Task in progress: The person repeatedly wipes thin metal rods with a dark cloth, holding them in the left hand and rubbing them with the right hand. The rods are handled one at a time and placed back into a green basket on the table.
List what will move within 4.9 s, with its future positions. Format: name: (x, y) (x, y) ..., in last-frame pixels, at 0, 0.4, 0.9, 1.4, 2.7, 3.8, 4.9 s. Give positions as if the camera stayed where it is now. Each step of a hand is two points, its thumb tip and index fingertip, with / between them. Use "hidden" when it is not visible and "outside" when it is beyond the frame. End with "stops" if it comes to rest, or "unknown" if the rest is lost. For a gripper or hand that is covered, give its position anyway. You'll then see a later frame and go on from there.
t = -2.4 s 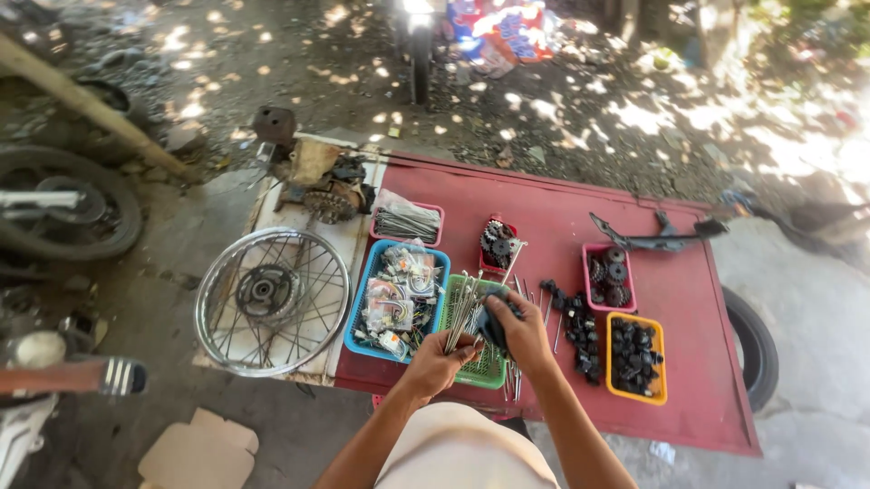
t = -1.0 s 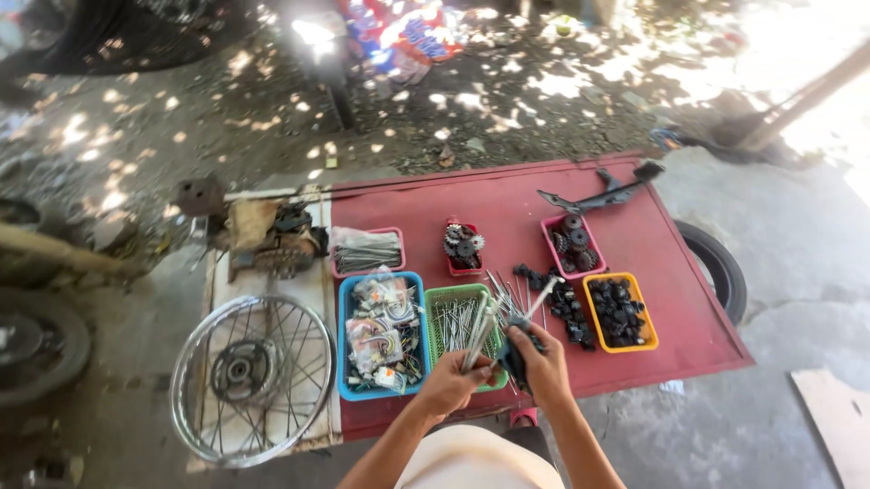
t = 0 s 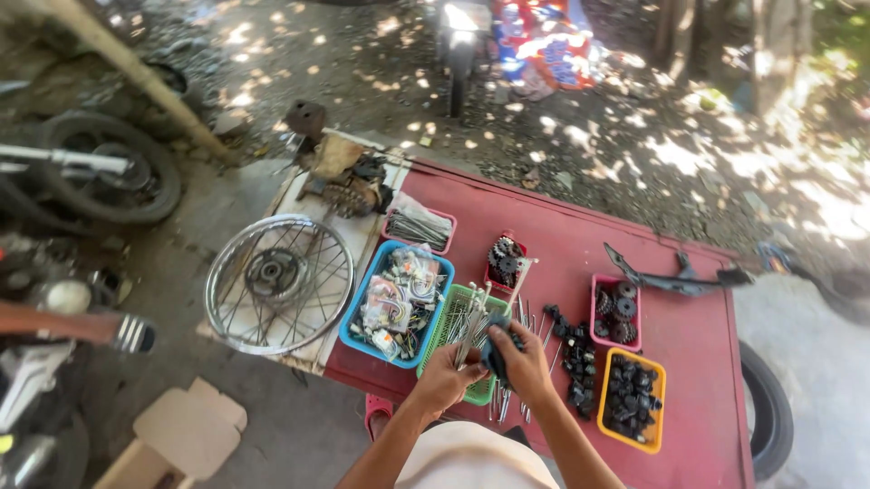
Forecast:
dark cloth: (495, 353) (496, 361) (483, 355) (532, 391) (498, 385) (566, 414) (493, 399)
bundle of metal spokes: (470, 330) (461, 352) (457, 330) (496, 355) (456, 366) (512, 382) (458, 363)
single metal spoke: (514, 295) (499, 307) (505, 301) (558, 369) (499, 330) (544, 404) (487, 331)
left hand: (485, 369)/(485, 365) (486, 386)/(485, 381) (471, 371)/(470, 366) (483, 401)/(482, 398) (493, 410)/(483, 405) (487, 421)/(493, 420) (491, 399)/(484, 398)
right hand: (493, 332)/(485, 331) (489, 345)/(480, 343) (477, 340)/(471, 338) (552, 373)/(542, 365) (491, 365)/(480, 365) (597, 399)/(586, 388) (482, 377)/(476, 376)

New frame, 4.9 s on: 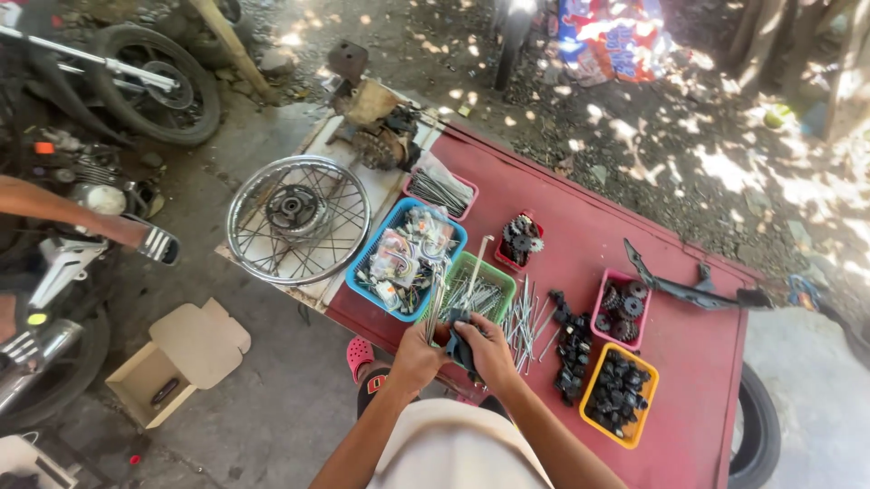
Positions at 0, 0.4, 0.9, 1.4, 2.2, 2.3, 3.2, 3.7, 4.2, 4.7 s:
dark cloth: (461, 345) (492, 291) (501, 334) (476, 343) (480, 306) (477, 309) (492, 338) (476, 335) (506, 340) (468, 355)
bundle of metal spokes: (436, 307) (446, 303) (465, 303) (488, 293) (444, 315) (442, 311) (478, 293) (494, 301) (495, 297) (447, 295)
single metal spoke: (470, 283) (476, 298) (518, 319) (536, 326) (481, 282) (478, 279) (526, 320) (536, 314) (546, 285) hidden
left hand: (460, 347)/(453, 345) (440, 340)/(445, 339) (442, 336)/(446, 339) (464, 341)/(463, 331) (451, 354)/(455, 347) (452, 354)/(454, 348) (460, 340)/(459, 328) (475, 336)/(473, 337) (496, 329)/(498, 337) (443, 311)/(452, 326)
right hand: (454, 323)/(450, 321) (500, 274)/(487, 266) (518, 324)/(516, 310) (491, 334)/(484, 322) (483, 286)/(469, 284) (480, 288)/(465, 284) (506, 324)/(502, 317) (485, 318)/(479, 316) (504, 316)/(498, 323) (463, 335)/(462, 346)

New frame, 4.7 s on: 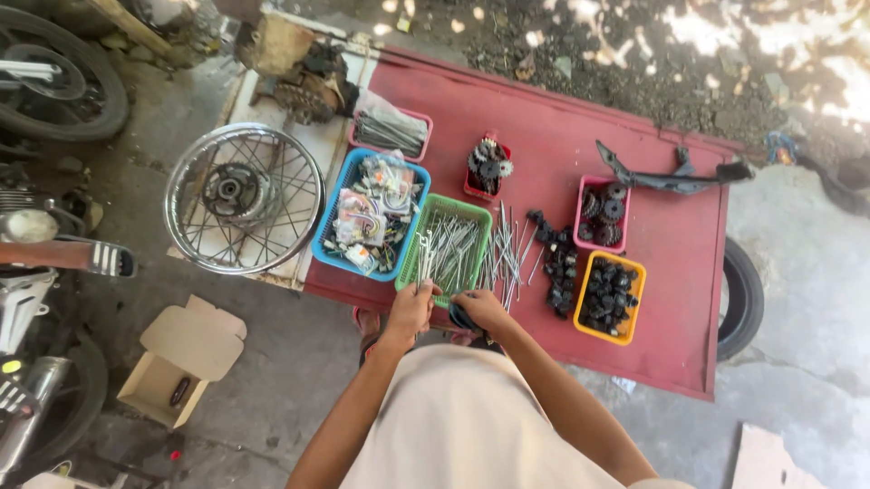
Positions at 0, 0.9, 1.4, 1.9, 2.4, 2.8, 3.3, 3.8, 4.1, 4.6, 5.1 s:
dark cloth: (462, 314) (441, 255) (507, 261) (510, 274) (474, 257) (436, 254) (481, 251) (536, 251) (467, 283) (413, 250) (537, 341)
bundle of metal spokes: (426, 264) (435, 227) (475, 248) (480, 252) (436, 233) (419, 215) (442, 224) (495, 262) (429, 254) (396, 221) (488, 281)
single metal spoke: hidden hidden hidden hidden (466, 237) (458, 224) (507, 219) (542, 231) (483, 227) (446, 212) (513, 324)
left hand: (425, 281)/(439, 292) (430, 248)/(424, 275) (473, 267)/(484, 287) (484, 275)/(491, 304) (434, 257)/(445, 273) (421, 243)/(425, 257) (450, 262)/(455, 266) (505, 290)/(509, 307) (457, 289)/(456, 292) (410, 254)/(415, 260) (465, 337)/(472, 327)
right hand: (453, 296)/(455, 306) (443, 232)/(446, 238) (508, 233)/(507, 242) (502, 250)/(501, 253) (478, 224)/(473, 236) (462, 229)/(444, 230) (487, 230)/(477, 233) (544, 231)/(533, 229) (461, 274)/(456, 275) (410, 242)/(404, 241) (568, 338)/(553, 336)

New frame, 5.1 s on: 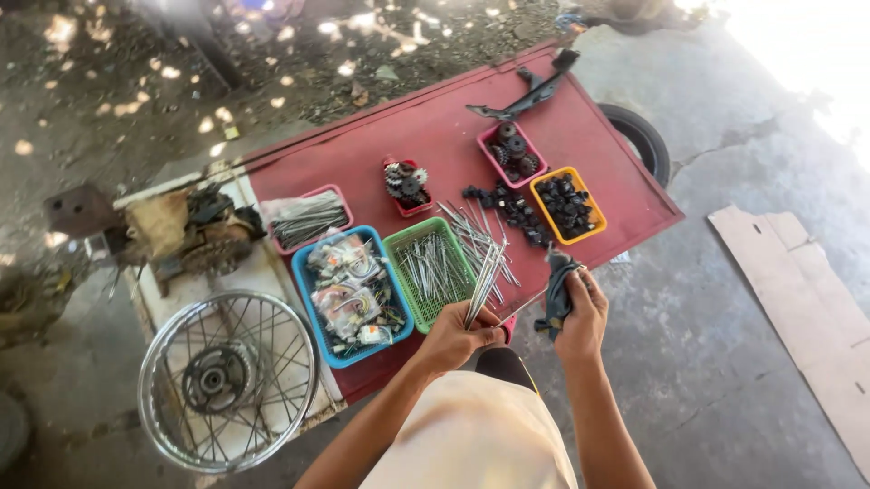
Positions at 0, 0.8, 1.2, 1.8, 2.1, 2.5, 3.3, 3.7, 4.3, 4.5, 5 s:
dark cloth: (557, 292) (498, 280) (458, 274) (484, 258) (527, 283) (583, 286) (484, 239) (466, 308) (476, 277) (537, 283) (515, 269)
bundle of metal spokes: (484, 283) (456, 279) (428, 333) (430, 280) (475, 267) (524, 271) (444, 294) (423, 313) (451, 238) (497, 265) (494, 236)
single metal spoke: (530, 296) (492, 236) (457, 290) (473, 265) (525, 272) (570, 279) (479, 255) (436, 266) (489, 224) (538, 268) (535, 231)
left hand: (507, 338)/(504, 326) (493, 296)/(491, 294) (483, 328)/(470, 329) (471, 311)/(463, 305) (498, 310)/(495, 305) (540, 319)/(539, 311) (498, 302)/(485, 304) (462, 324)/(460, 315) (473, 275)/(475, 273) (504, 304)/(507, 307) (515, 282)/(512, 277)
right hand: (574, 271)/(564, 278) (487, 257)/(484, 267) (446, 254)/(448, 264) (484, 233)/(479, 241) (537, 260)/(530, 267) (599, 267)/(592, 268) (473, 219)/(474, 228) (451, 296)/(449, 304) (480, 260)/(470, 258) (552, 261)/(539, 259) (519, 255)/(511, 256)

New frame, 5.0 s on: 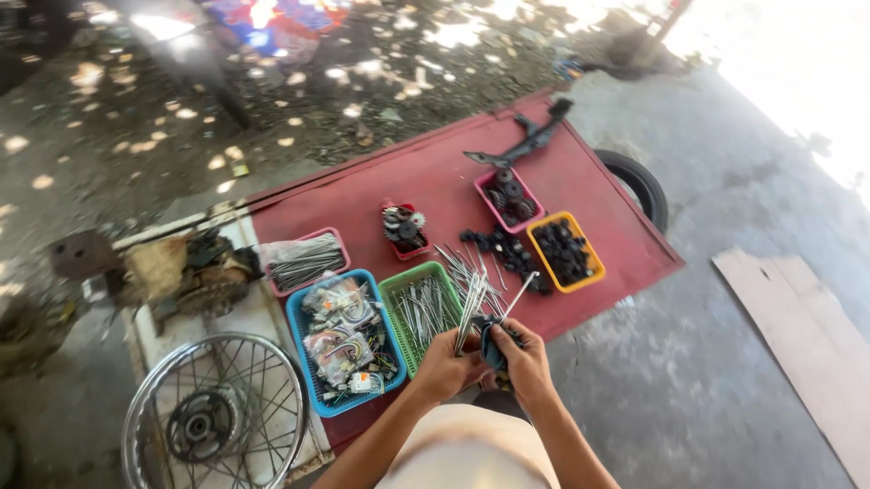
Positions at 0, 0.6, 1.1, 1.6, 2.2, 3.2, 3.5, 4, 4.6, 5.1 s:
dark cloth: (492, 344) (438, 364) (416, 379) (444, 342) (492, 365) (446, 344) (440, 344) (425, 341) (487, 338) (470, 325)
bundle of metal spokes: (470, 310) (399, 370) (378, 388) (404, 306) (474, 319) (402, 373) (412, 374) (399, 348) (453, 327) (434, 312)
single metal spoke: (513, 304) (416, 323) (390, 339) (450, 291) (517, 327) (432, 328) (427, 336) (420, 318) (491, 320) (465, 291)
left hand: (492, 359)/(489, 353) (446, 383)/(439, 375) (431, 393)/(420, 388) (439, 350)/(429, 344) (482, 375)/(478, 363) (463, 376)/(449, 377) (450, 380)/(450, 376) (437, 373)/(433, 369) (469, 371)/(470, 364) (468, 345)/(466, 341)
right hand: (496, 329)/(488, 329) (428, 352)/(420, 357) (405, 366)/(393, 373) (438, 329)/(434, 333) (493, 352)/(487, 351) (431, 329)/(433, 339) (424, 334)/(418, 340) (416, 335)/(412, 338) (487, 322)/(481, 324) (459, 309)/(454, 312)

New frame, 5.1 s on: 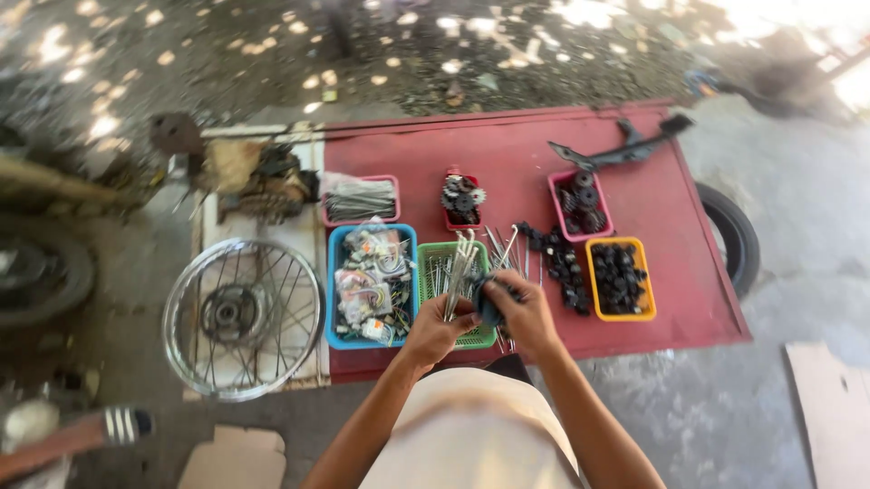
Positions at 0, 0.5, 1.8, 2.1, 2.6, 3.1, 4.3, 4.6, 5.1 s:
dark cloth: (487, 302) (456, 333) (532, 324) (539, 307) (556, 266) (473, 318) (465, 299) (510, 277) (522, 269)
bundle of metal spokes: (458, 277) (414, 318) (499, 298) (493, 278) (504, 302) (429, 311) (441, 282) (465, 288) (474, 315)
single metal spoke: (495, 268) (435, 286) (544, 311) (546, 293) (541, 279) (458, 270) (458, 279) (504, 271) (509, 290)
left hand: (479, 320)/(478, 316) (466, 341)/(453, 335) (489, 342)/(491, 339) (507, 330)/(503, 322) (525, 328)/(527, 325) (463, 327)/(465, 329) (445, 298)/(454, 326) (475, 306)/(484, 329) (501, 341)/(502, 342)
right hand: (482, 283)/(476, 283) (444, 324)/(438, 322) (544, 310)/(536, 297) (555, 293)/(544, 287) (564, 250)/(555, 255) (463, 312)/(458, 307) (459, 275)/(456, 280) (513, 260)/(507, 267) (519, 251)/(515, 260)

